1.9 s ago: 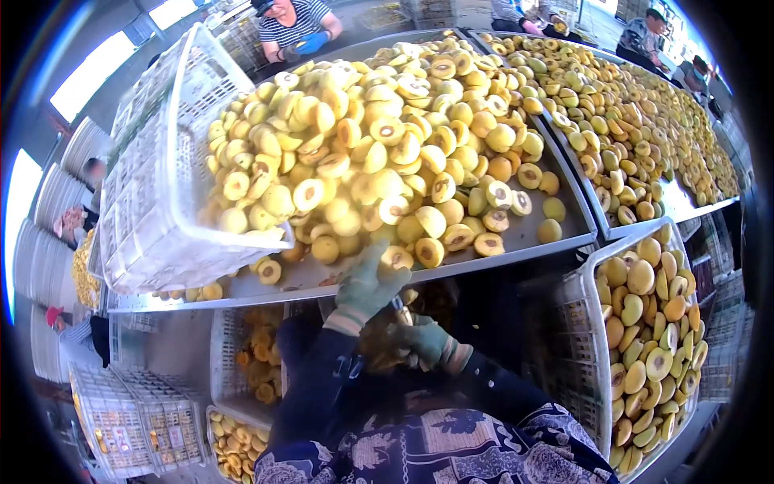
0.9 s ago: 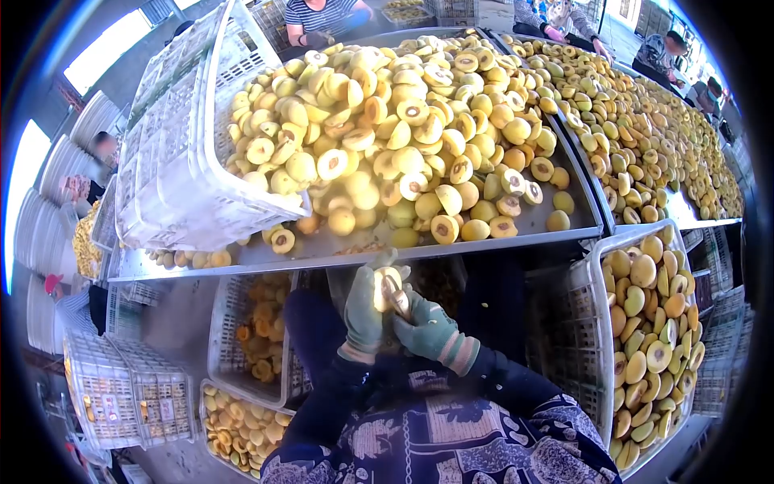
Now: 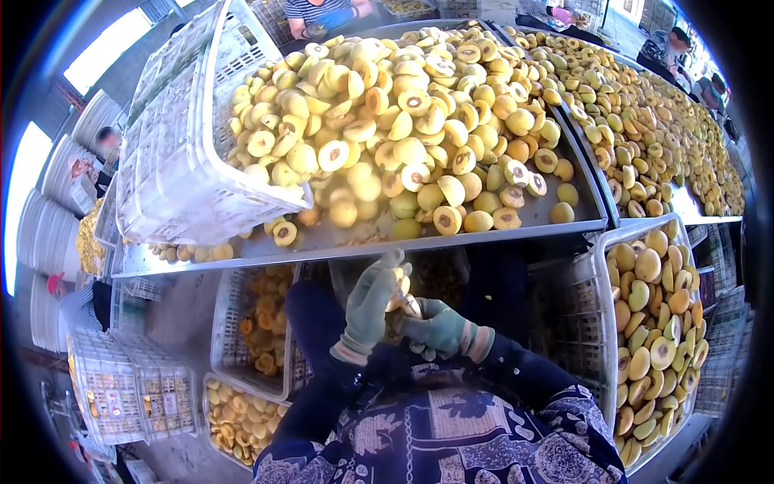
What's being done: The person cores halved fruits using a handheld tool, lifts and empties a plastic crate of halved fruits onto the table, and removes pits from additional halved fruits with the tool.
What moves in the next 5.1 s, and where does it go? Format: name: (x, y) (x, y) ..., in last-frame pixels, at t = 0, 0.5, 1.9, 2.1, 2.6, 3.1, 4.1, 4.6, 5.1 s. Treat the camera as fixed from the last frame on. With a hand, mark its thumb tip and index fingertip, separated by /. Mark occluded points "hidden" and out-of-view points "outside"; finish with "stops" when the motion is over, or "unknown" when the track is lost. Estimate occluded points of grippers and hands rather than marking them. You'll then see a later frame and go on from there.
metal pitting tool: (410, 307) (396, 315) (443, 280) (483, 263) (481, 226) (419, 268) (405, 308) (386, 308) (413, 284)
yellow peach half: (446, 220) (446, 220) (446, 220) (460, 223) (447, 231) (403, 261) (394, 294) (389, 287) (249, 291)
left hand: (379, 270)/(399, 262) (375, 274)/(390, 265) (432, 222)/(429, 197) (468, 226)/(458, 203) (442, 218)/(442, 210) (382, 230)/(403, 227) (382, 261)/(400, 263) (372, 259)/(383, 253) (261, 274)/(249, 268)
right hand: (398, 327)/(391, 323) (394, 328)/(388, 344) (427, 294)/(425, 304) (465, 269)/(458, 276) (462, 224)/(456, 233) (411, 282)/(409, 266) (395, 323)/(395, 320) (395, 322)/(383, 341) (398, 296)/(395, 305)

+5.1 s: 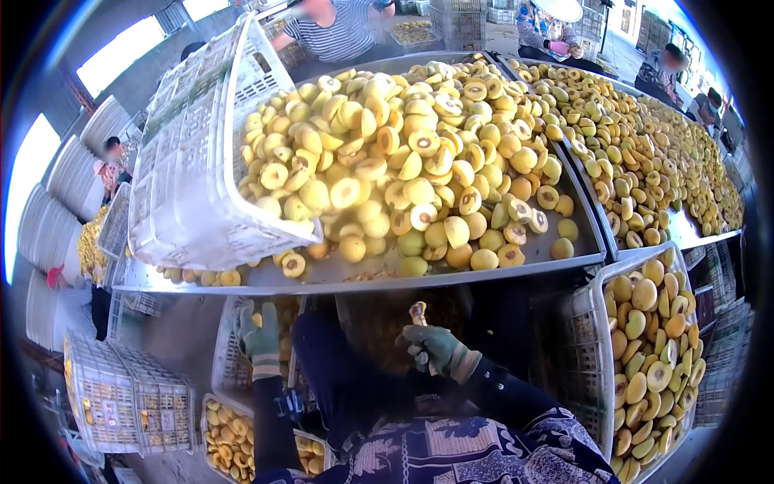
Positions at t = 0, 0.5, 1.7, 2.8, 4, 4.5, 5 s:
metal pitting tool: (420, 319) (429, 316) (402, 326) (404, 327) (412, 325) (422, 331) (409, 341)
yellow peach half: hidden hidden (335, 257) (335, 257) (398, 310) (414, 311) (406, 321)
left hand: (271, 305)/(259, 298) (389, 210)/(363, 201) (365, 289)/(391, 283) (283, 293)/(266, 283) (385, 281)/(403, 289) (403, 298)/(414, 288) (392, 302)/(404, 292)
right hand: (405, 331)/(402, 340) (415, 326)/(420, 330) (390, 336)/(389, 321) (397, 343)/(395, 355) (407, 343)/(407, 327) (408, 347)/(404, 349) (403, 360)/(400, 370)

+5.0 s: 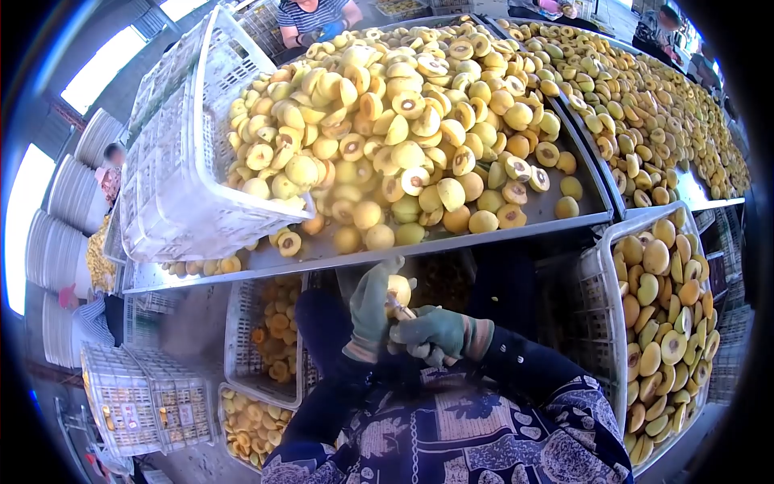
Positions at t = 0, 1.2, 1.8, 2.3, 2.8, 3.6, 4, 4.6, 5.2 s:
metal pitting tool: (403, 313) (404, 288) (415, 285) (389, 282) (398, 299) (398, 300) (406, 286) (407, 280) (412, 293)
yellow peach half: (398, 292) (279, 288) hidden hidden hidden hidden hidden hidden hidden
yellow peach half: (347, 240) (347, 240) (346, 226) (368, 268) (385, 286) (348, 285) hidden hidden hidden
yellow peach half: (379, 237) (379, 237) (379, 237) (379, 237) (379, 237) (379, 237) (379, 237) (360, 236) (397, 279)
left hand: (383, 273)/(396, 261) (270, 274)/(260, 270) (356, 230)/(339, 224) (345, 246)/(371, 235) (361, 259)/(381, 249) (331, 265)/(333, 256) (335, 251)/(323, 248) (346, 230)/(368, 221) (375, 262)/(395, 248)
right hand: (397, 334)/(395, 344) (406, 295)/(395, 310) (403, 299)/(408, 303) (377, 300)/(379, 300) (385, 312)/(384, 307) (403, 317)/(393, 336) (397, 300)/(396, 305) (395, 294)/(395, 300) (409, 307)/(414, 299)

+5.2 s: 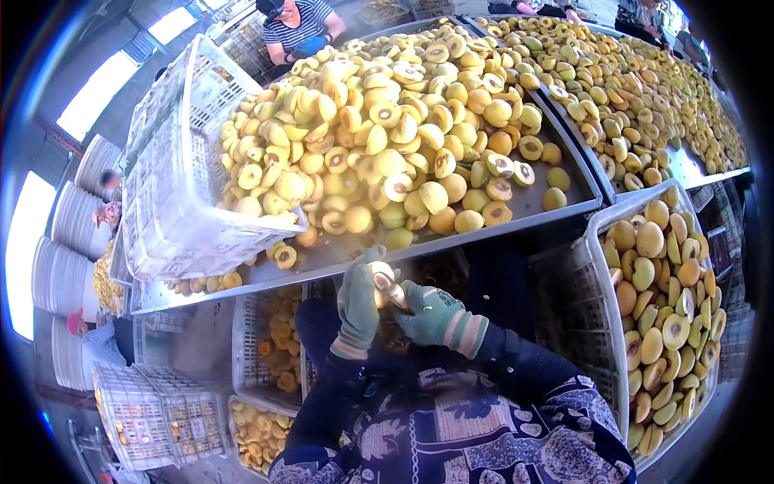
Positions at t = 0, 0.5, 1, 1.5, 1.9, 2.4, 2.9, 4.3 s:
metal pitting tool: (397, 295) (409, 301) (408, 306) (405, 311) (406, 317) (407, 312) (408, 319) (403, 289)
yellow peach half: (381, 283) (394, 296) (396, 298) (396, 303) (398, 304) (397, 301) (395, 311) hidden
left hand: (357, 268)/(377, 253) (379, 272)/(401, 276) (382, 277)/(398, 281) (383, 281)/(397, 288) (386, 284)/(398, 291) (388, 289)/(393, 269) (387, 290)/(403, 287) (372, 216)/(350, 202)
right hand: (395, 309)/(400, 301) (412, 320)/(416, 308) (407, 322)/(410, 315) (399, 327)/(404, 327) (396, 333)/(401, 332) (398, 332)/(398, 335) (400, 342)/(407, 350) (394, 304)/(395, 306)

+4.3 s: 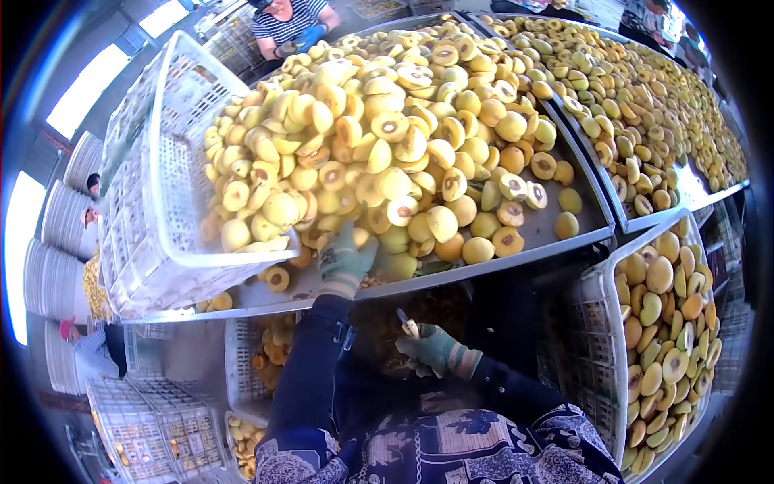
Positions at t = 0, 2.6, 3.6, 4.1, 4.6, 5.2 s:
metal pitting tool: (409, 325) (408, 338) (387, 314) (394, 339) (399, 351) (392, 361)
yellow peach half: (331, 248) (331, 248) (348, 285) (375, 328) (375, 347) (374, 354)
left hand: (373, 242)/(348, 224) (273, 325)/(256, 317) (350, 279)/(348, 256) (352, 311)/(362, 289) (351, 326)/(375, 308) (354, 328)/(372, 318)
right hand: (399, 342)/(400, 343) (404, 354)/(395, 369) (376, 330)/(376, 316) (393, 359)/(390, 338) (395, 373)/(388, 347) (390, 383)/(384, 359)

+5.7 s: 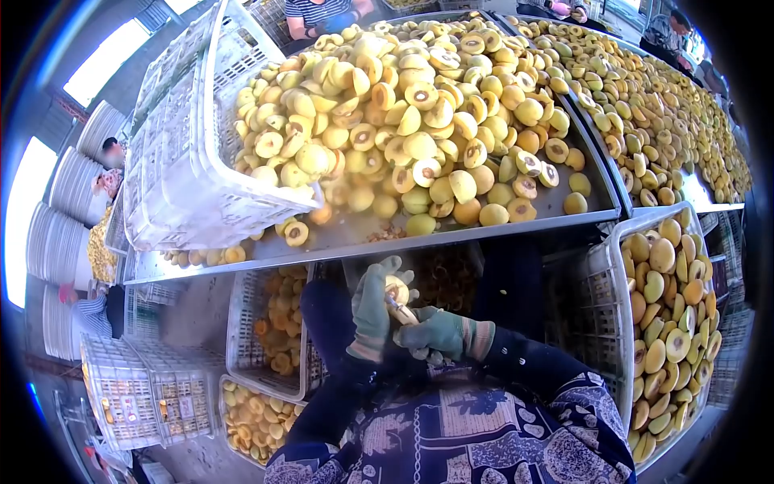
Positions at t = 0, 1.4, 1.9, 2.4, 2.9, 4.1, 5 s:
metal pitting tool: (404, 315) (417, 257) (423, 271) (435, 258) (420, 294) (422, 309) (417, 317)
yellow peach half: (360, 196) (363, 212) (399, 258) (409, 288) (407, 280) (409, 296) (404, 300)
left hand: (377, 267)/(394, 263) (359, 207)/(366, 201) (385, 251)/(393, 229) (411, 285)/(407, 256) (385, 267)/(399, 248) (392, 273)/(406, 264) (388, 273)/(407, 267)
right hand: (400, 338)/(398, 344) (405, 271)/(404, 271) (407, 280)/(403, 277) (423, 265)/(416, 293) (410, 313)/(413, 303) (415, 327)/(417, 327) (410, 340)/(413, 347)

